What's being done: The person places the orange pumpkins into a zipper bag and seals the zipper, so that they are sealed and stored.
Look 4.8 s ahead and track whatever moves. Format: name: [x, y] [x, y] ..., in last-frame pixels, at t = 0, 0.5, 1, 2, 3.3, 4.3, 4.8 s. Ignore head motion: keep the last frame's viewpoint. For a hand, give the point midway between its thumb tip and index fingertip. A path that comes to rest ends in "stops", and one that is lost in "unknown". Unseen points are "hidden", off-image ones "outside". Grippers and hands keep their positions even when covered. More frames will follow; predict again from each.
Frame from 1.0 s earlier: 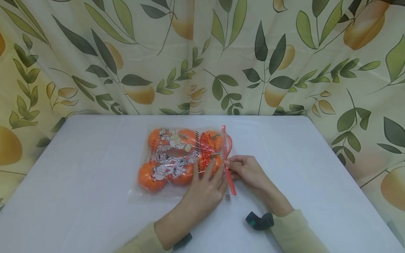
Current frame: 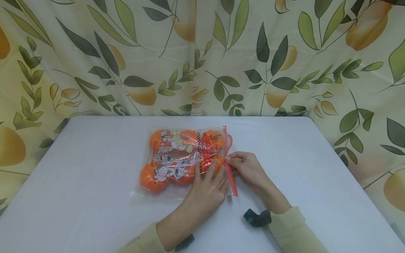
left hand: [232, 190] [233, 190] [233, 194] [237, 199] [236, 187] [233, 192] [233, 194]
right hand: [233, 159] [233, 151] [231, 156] [232, 143] [225, 138] [232, 144] [232, 142]

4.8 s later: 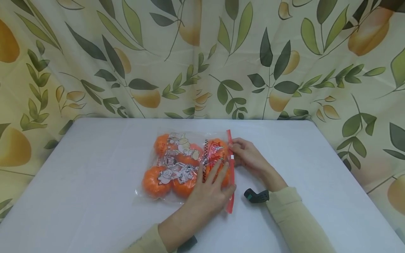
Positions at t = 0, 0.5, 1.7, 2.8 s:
right hand: [235, 144] [236, 143] [240, 145] [238, 135]

